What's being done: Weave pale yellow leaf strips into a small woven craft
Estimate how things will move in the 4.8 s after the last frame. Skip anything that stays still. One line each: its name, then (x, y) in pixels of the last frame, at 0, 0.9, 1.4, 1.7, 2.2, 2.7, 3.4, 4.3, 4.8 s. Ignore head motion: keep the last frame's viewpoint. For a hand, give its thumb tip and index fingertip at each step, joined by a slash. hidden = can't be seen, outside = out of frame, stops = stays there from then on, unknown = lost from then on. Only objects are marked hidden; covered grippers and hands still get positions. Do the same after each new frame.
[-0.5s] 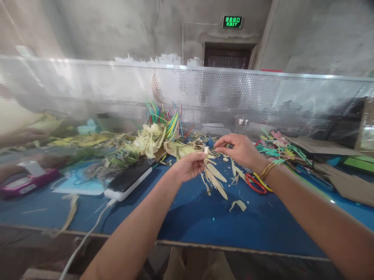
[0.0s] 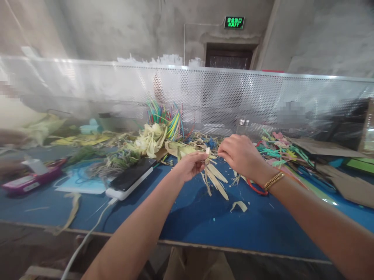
left hand: (209, 156)/(206, 156) (214, 160)/(203, 153) (211, 157)/(199, 153) (211, 158)/(201, 154) (211, 158)/(207, 156) (213, 162)/(210, 154) (209, 157)/(207, 160) (211, 157)/(209, 162) (208, 171)/(208, 176)
right hand: (219, 154)/(222, 156) (214, 157)/(216, 159) (212, 159)/(213, 161) (210, 160)/(213, 162) (210, 160)/(212, 163) (214, 159)/(217, 160) (217, 155)/(221, 158) (210, 165)/(214, 166) (211, 175)/(213, 179)

